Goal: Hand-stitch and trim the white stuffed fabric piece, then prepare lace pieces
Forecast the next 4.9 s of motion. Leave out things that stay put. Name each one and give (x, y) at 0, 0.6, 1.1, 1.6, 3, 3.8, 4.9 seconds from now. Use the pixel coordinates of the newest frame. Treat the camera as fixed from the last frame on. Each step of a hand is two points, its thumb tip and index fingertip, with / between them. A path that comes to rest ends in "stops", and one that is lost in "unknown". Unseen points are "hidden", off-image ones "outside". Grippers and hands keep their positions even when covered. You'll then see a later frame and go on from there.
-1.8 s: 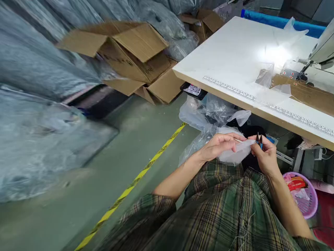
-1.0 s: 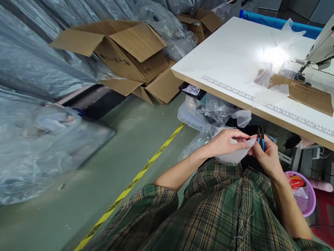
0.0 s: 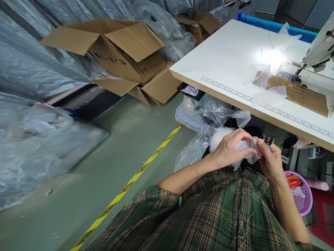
blue-handled thread snips: (269, 143) (267, 146) (264, 148) (266, 150) (261, 143) (255, 154) (239, 136)
sheer white fabric piece: (247, 150) (244, 155) (244, 156) (241, 155) (237, 156) (229, 147) (229, 152)
left hand: (260, 153)/(253, 142) (250, 138)/(249, 142) (255, 149)/(253, 145) (254, 148)/(249, 148) (253, 149)/(247, 150) (226, 132)/(226, 123) (232, 147)/(234, 135)
right hand: (257, 139)/(255, 149) (257, 143)/(252, 147) (255, 143)/(252, 153) (255, 145)/(253, 154) (254, 146)/(250, 145) (244, 151)/(251, 155) (236, 136)/(233, 138)

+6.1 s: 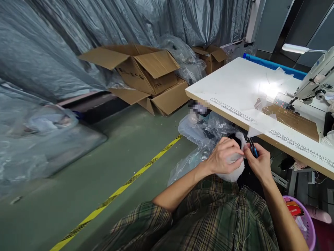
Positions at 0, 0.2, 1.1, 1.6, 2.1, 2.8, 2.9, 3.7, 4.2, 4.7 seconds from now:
blue-handled thread snips: (253, 149) (250, 166) (243, 156) (241, 155) (248, 158) (256, 161) (256, 160) (251, 162) (250, 162) (248, 160)
sheer white fabric piece: (237, 153) (236, 157) (233, 162) (231, 163) (233, 162) (234, 167) stops
left hand: (241, 156)/(242, 153) (244, 162)/(245, 150) (241, 156)/(241, 158) (241, 154)/(240, 158) (239, 147)/(237, 149) (245, 167)/(244, 161) (243, 164)/(243, 159) (246, 159)/(242, 160) (248, 160)/(243, 163) (244, 159)/(242, 162)
right hand: (242, 145)/(242, 148) (241, 164)/(239, 166) (244, 151)/(243, 163) (242, 153)/(240, 162) (242, 157)/(241, 159) (246, 159)/(245, 162) (246, 158)/(245, 162) (254, 155)/(246, 168) (252, 159)/(246, 166) (247, 159)/(244, 165)

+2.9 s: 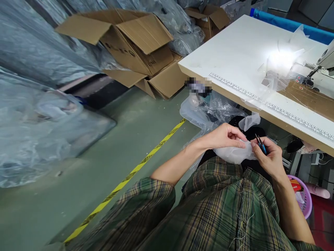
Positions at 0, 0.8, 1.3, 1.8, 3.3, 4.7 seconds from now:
blue-handled thread snips: (261, 145) (255, 146) (255, 146) (253, 145) (293, 147) (265, 130)
sheer white fabric piece: (237, 151) (238, 150) (240, 151) (239, 152) (272, 153) (235, 148)
left hand: (247, 149)/(247, 143) (250, 144)/(246, 145) (253, 145)/(247, 148) (248, 144)/(245, 147) (235, 139)/(236, 138) (238, 126)/(237, 127)
right hand: (250, 142)/(250, 146) (260, 140)/(250, 152) (257, 143)/(250, 150) (252, 144)/(248, 149) (282, 144)/(281, 147) (253, 124)/(254, 124)

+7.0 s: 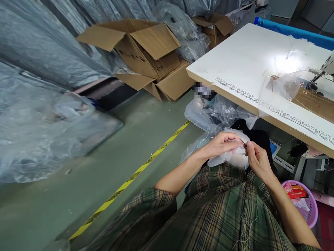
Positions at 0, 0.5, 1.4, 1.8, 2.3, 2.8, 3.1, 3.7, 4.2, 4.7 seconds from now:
blue-handled thread snips: (245, 146) (248, 145) (266, 143) (266, 145) (268, 146) (268, 151) (260, 151) (255, 150) (256, 152) (267, 144)
sheer white fabric piece: (230, 155) (231, 155) (243, 151) (243, 154) (245, 154) (243, 155) (241, 155) stops
left hand: (245, 144)/(243, 149) (247, 145)/(242, 148) (255, 156)/(260, 131) (257, 147)/(257, 145) (256, 136)/(249, 148) (256, 150)/(254, 150) (254, 150)/(251, 150) (254, 152)/(251, 153) (254, 152)/(250, 152) (258, 155)/(251, 152)
right hand: (247, 142)/(245, 155) (251, 141)/(244, 153) (255, 141)/(258, 153) (255, 145)/(255, 151) (258, 144)/(257, 155) (258, 148)/(257, 158) (264, 148)/(255, 160) (255, 150)/(255, 160) (257, 149)/(251, 159) (259, 148)/(255, 147)

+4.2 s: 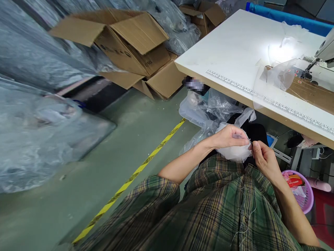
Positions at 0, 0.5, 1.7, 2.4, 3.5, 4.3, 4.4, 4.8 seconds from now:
blue-handled thread snips: (252, 145) (262, 136) (256, 123) (266, 141) (242, 141) (248, 138) (249, 139) (261, 144)
sheer white fabric piece: (246, 116) (246, 116) (246, 117) (243, 154) (231, 147) (230, 150) (231, 147) (236, 149)
left hand: (250, 145)/(246, 145) (254, 147)/(247, 145) (252, 118)/(251, 115) (245, 149)/(234, 147) (238, 142)/(239, 141) (242, 142)/(238, 142) (241, 135)/(238, 137) (246, 135)/(241, 141)
right hand: (252, 142)/(247, 152) (254, 140)/(251, 140) (244, 119)/(248, 117) (260, 140)/(251, 149) (243, 137)/(241, 148) (248, 136)/(239, 142) (244, 141)/(239, 142) (247, 142)/(246, 143)

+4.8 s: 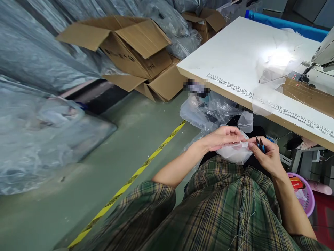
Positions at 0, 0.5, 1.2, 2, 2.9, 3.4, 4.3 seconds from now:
blue-handled thread snips: (260, 145) (261, 144) (260, 144) (254, 147) (260, 142) (258, 140) (271, 143)
left hand: (246, 136)/(241, 142) (248, 147)/(248, 142) (249, 142)/(247, 142) (250, 144)/(246, 147) (248, 149)/(249, 139) (250, 157)/(251, 133) (245, 152)/(250, 136)
right hand: (247, 144)/(245, 144) (249, 143)/(248, 138) (249, 141)/(248, 151) (258, 144)/(248, 153) (262, 138)/(252, 144) (247, 137)/(249, 142) (261, 139)/(261, 146)

